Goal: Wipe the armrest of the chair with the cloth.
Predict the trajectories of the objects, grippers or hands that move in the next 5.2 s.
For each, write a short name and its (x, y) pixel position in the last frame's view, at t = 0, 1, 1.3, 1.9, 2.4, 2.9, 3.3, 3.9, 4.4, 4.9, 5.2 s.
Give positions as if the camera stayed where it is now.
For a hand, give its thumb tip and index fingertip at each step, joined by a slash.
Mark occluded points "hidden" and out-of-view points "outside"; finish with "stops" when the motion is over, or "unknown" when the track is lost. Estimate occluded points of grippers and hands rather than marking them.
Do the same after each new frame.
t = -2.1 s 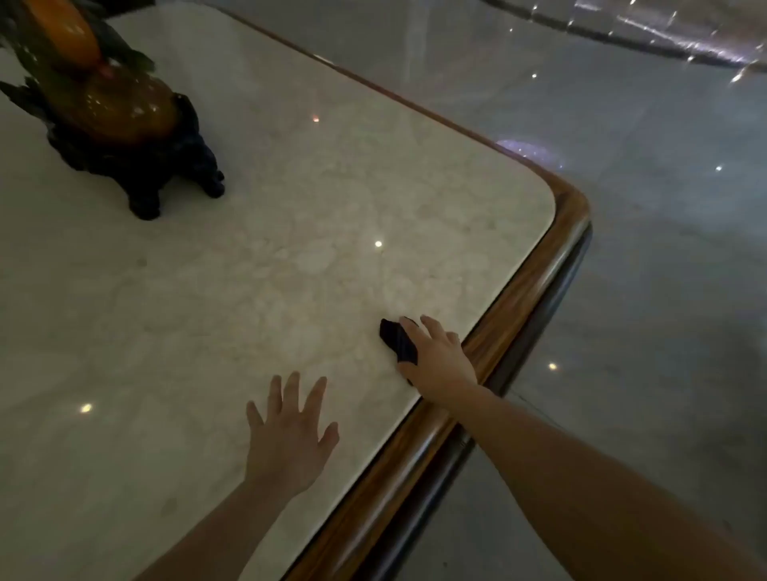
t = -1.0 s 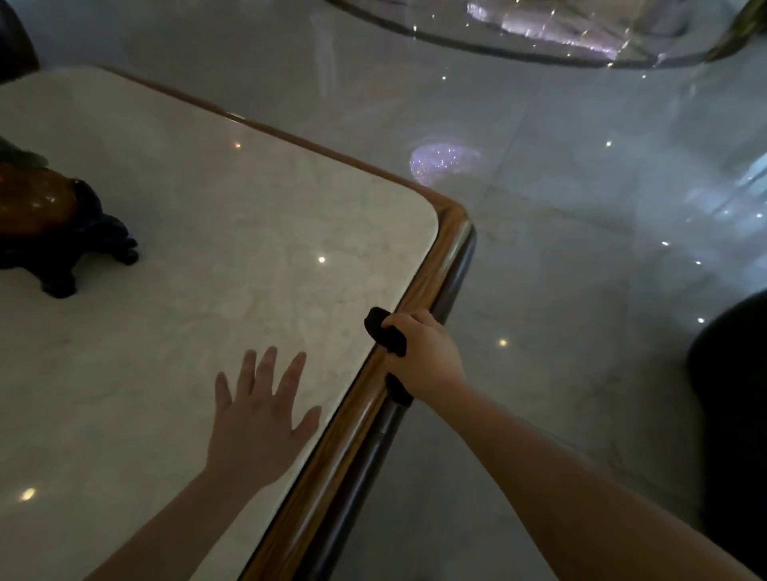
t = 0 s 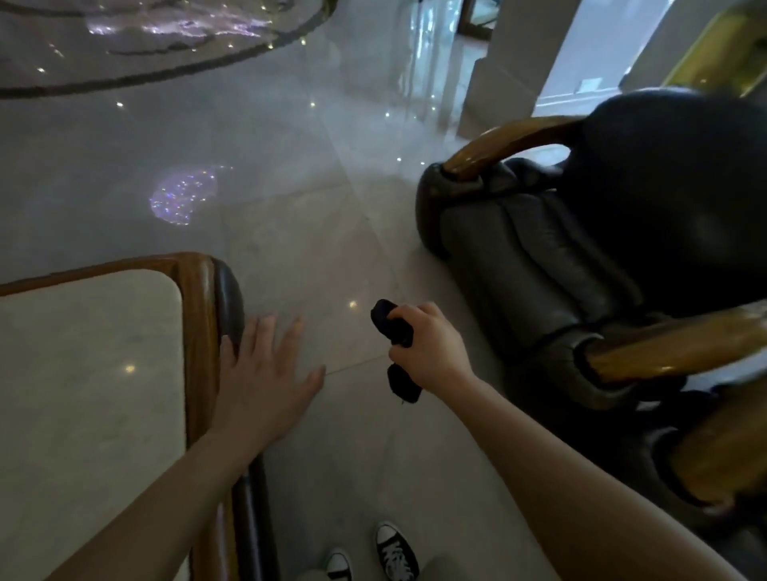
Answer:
dark cloth: (398, 338) (764, 474) outside outside outside outside outside outside outside outside outside
left hand: (320, 366)/(294, 322) (671, 443)/(654, 369) outside/(766, 393) outside outside (764, 348)/(765, 328) (754, 346)/outside (751, 343)/(765, 328) (753, 344)/(765, 329) (749, 343)/(762, 329) (745, 344)/(760, 329)
right hand: (395, 347)/(390, 313) (755, 475)/outside outside outside outside outside outside outside outside outside outside

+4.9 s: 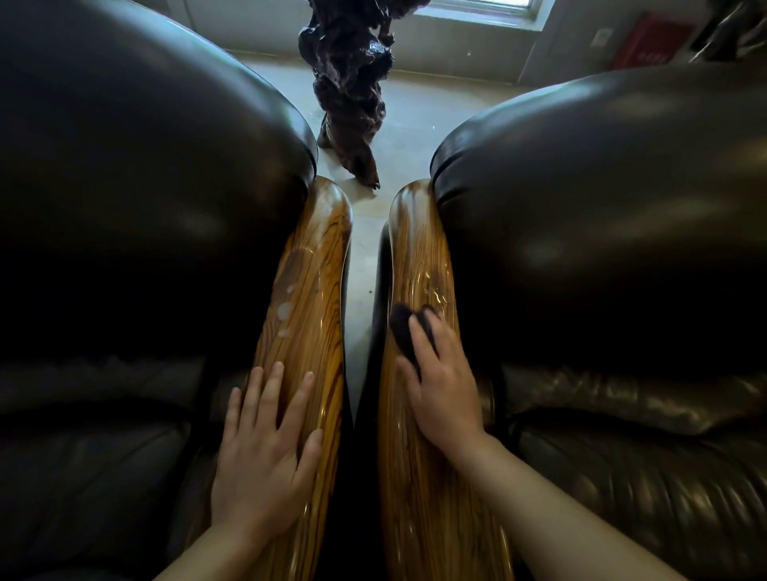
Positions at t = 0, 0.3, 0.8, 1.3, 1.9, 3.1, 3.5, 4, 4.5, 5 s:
dark cloth: (410, 329) (435, 304) (438, 289) (435, 334) (418, 288) (399, 320) (436, 361) (403, 404) (399, 376) (302, 333)
left hand: (314, 430)/(305, 374) (313, 431)/(304, 376) (304, 412)/(303, 377) (300, 416)/(303, 377) (301, 414)/(306, 375) (301, 415)/(306, 377) (303, 415)/(304, 375) (302, 416)/(300, 372) (291, 444)/(286, 398) (287, 448)/(287, 404)
right hand: (404, 358)/(416, 318) (419, 320)/(446, 287) (425, 304)/(449, 275) (456, 294)/(451, 275) (396, 302)/(423, 262) (400, 337)/(400, 301) (412, 389)/(445, 339) (383, 460)/(394, 396) (385, 409)/(397, 357) (303, 325)/(299, 299)

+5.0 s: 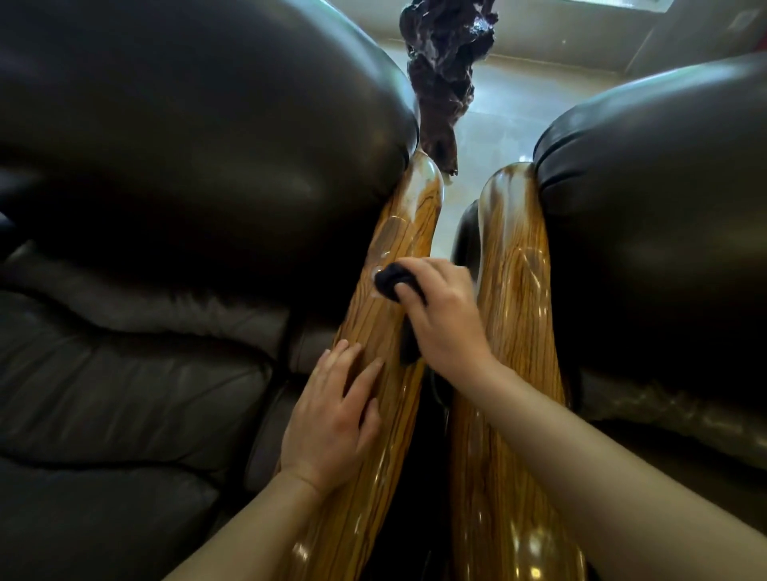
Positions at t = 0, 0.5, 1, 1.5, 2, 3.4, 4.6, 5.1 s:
dark cloth: (399, 294) (377, 319) (382, 288) (388, 297) (376, 275) (369, 273) (339, 397) (261, 564)
left hand: (372, 400)/(374, 359) (362, 398)/(362, 368) (361, 395)/(365, 363) (360, 397)/(363, 366) (363, 396)/(364, 365) (368, 400)/(363, 362) outside/(299, 528) outside
right hand: (405, 285)/(402, 260) (377, 333)/(377, 305) (379, 294)/(380, 267) (387, 303)/(386, 281) (372, 284)/(377, 254) (358, 283)/(367, 251) (301, 421)/(316, 364) outside/(214, 569)

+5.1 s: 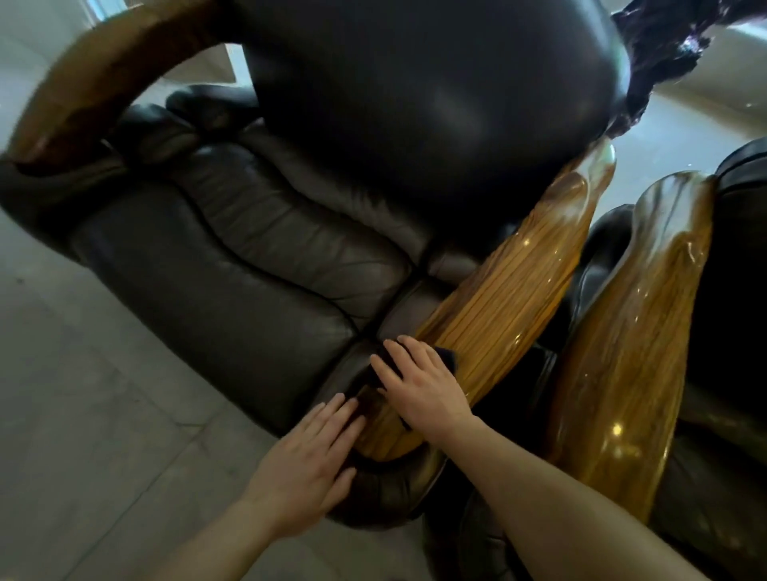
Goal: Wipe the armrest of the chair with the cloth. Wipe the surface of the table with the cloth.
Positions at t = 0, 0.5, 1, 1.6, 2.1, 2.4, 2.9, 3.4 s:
dark cloth: (401, 373) (286, 415) outside hidden hidden hidden hidden hidden
left hand: (351, 482)/(357, 429) (246, 561)/(234, 505) outside unknown
right hand: (383, 391)/(377, 356) (270, 425)/(270, 384) outside unknown

